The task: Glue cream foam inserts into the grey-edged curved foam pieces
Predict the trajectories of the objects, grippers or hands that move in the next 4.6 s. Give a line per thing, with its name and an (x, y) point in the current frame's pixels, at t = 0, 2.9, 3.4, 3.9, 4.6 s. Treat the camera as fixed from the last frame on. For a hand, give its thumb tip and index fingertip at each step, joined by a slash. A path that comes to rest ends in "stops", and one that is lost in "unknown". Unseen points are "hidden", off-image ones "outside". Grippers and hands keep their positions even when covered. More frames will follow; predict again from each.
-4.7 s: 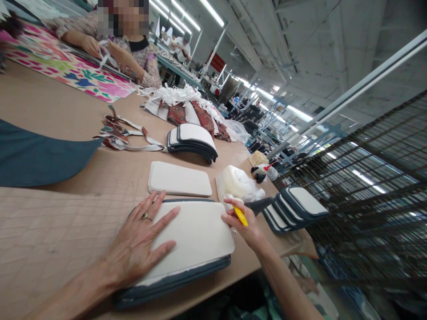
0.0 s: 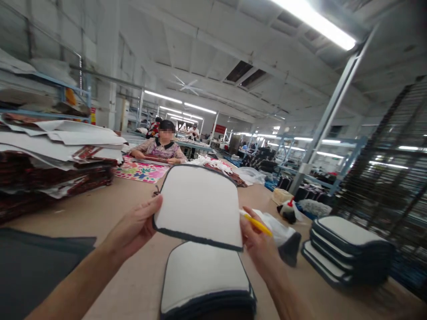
yellow-handled glue brush: (256, 224) (287, 247) (287, 259) (292, 235) (202, 202)
grey-edged curved foam piece: (199, 206) (210, 252) stops
right hand: (242, 216)/(245, 205) (280, 247)/(276, 246) (280, 254)/(274, 252) (279, 229)/(279, 234) (196, 201)/(198, 206)

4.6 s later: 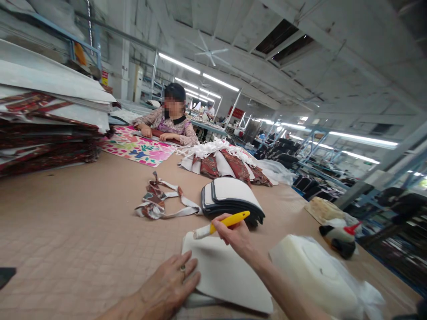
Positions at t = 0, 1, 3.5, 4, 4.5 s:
yellow-handled glue brush: (223, 223) (231, 228) (284, 254) (280, 236) (279, 235)
cream foam insert: (223, 271) (223, 266) hidden hidden (221, 256)
right hand: (213, 220)/(214, 226) (224, 226)/(224, 230) (281, 264)/(281, 269) (273, 234)/(271, 238) (270, 237)/(269, 241)

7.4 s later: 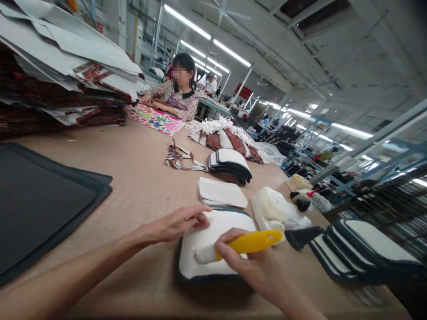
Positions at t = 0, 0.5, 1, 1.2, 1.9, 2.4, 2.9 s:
yellow-handled glue brush: (242, 244) (285, 259) (344, 263) (322, 228) (287, 215) (291, 203) (334, 219)
cream foam insert: (222, 192) (222, 192) (222, 192) (223, 190) (223, 189) (236, 186) (267, 231)
left hand: (200, 221)/(213, 213) (202, 221)/(213, 213) (199, 199)/(208, 190) (197, 195)/(209, 182) (201, 182)/(207, 183) (237, 158)/(231, 158) (215, 202)/(210, 178)
right hand: (222, 245)/(222, 253) (262, 255)/(263, 262) (315, 246)/(310, 251) (300, 217)/(292, 216) (272, 204)/(270, 199) (276, 202)/(285, 185) (307, 218)/(311, 196)

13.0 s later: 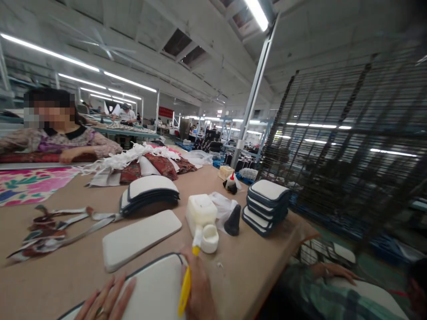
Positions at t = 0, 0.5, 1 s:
yellow-handled glue brush: (188, 277) (237, 242) (229, 251)
right hand: (189, 272)/(185, 253) (235, 233)/(232, 236) (228, 246)/(225, 244)

